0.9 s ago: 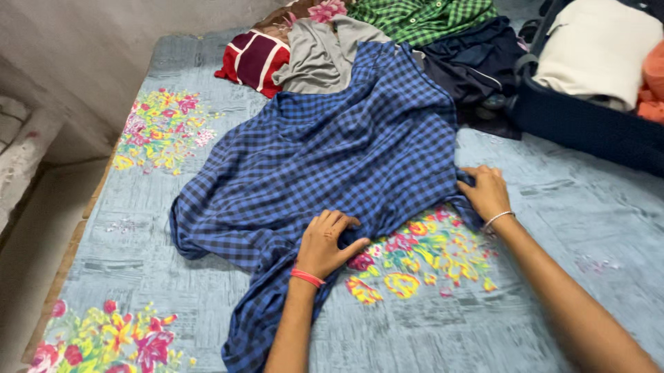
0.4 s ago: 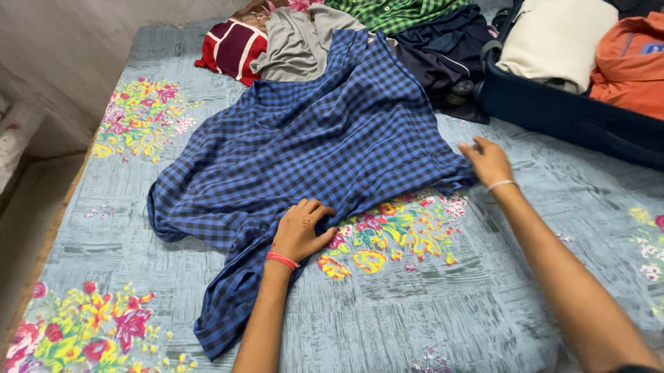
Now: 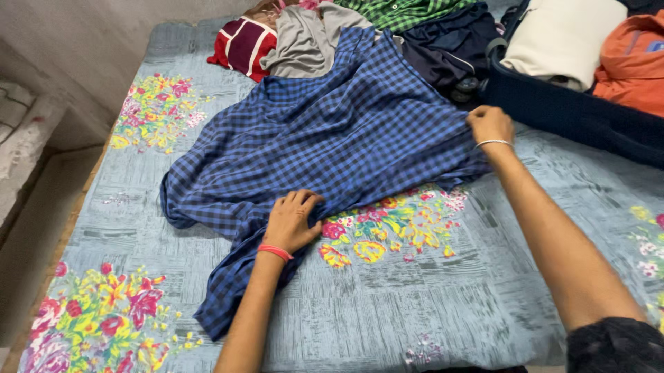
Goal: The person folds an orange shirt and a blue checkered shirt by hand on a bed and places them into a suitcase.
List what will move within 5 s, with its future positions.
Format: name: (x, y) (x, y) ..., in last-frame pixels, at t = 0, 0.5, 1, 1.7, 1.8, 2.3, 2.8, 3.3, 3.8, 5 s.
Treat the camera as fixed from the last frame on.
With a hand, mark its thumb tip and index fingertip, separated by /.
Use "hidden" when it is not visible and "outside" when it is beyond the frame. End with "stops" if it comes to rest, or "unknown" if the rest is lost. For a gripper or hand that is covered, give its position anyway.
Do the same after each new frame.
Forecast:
blue checkered shirt: (322, 143) (319, 111) (321, 158) (336, 150) (335, 150) (325, 155) (327, 158) (325, 164) (327, 169) (335, 172)
left hand: (317, 221)/(319, 200) (273, 135)/(271, 124) (335, 250)/(327, 237) (215, 194)/(221, 191) (210, 187)/(218, 185) (190, 202)/(197, 206) (226, 208)/(218, 191) (207, 230)/(183, 229) (337, 207)/(332, 187) (320, 114)/(321, 90)
right hand: (470, 118)/(472, 116) (517, 29)/(514, 24) (514, 180)/(522, 185) (298, 204)/(301, 187) (314, 173)/(321, 163) (278, 297)/(253, 286) (350, 200)/(343, 192) (345, 238)/(338, 233) (466, 175)/(479, 164) (394, 89)/(388, 74)

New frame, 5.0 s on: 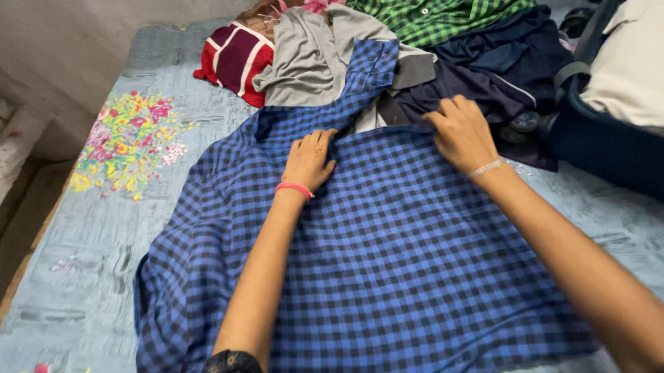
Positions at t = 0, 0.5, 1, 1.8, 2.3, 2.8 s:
blue checkered shirt: (353, 243) (320, 273) (332, 275) (341, 244) (338, 257) (350, 235)
left hand: (333, 162)/(334, 133) (383, 254)/(405, 234) (367, 192)/(394, 154) (419, 139)/(410, 130) (284, 239)/(279, 226) (131, 260)/(135, 270)
right hand: (433, 136)/(426, 117) (393, 279)/(392, 265) (466, 179)/(469, 166) (496, 209)/(494, 187) (432, 251)/(437, 226) (236, 287)/(233, 259)

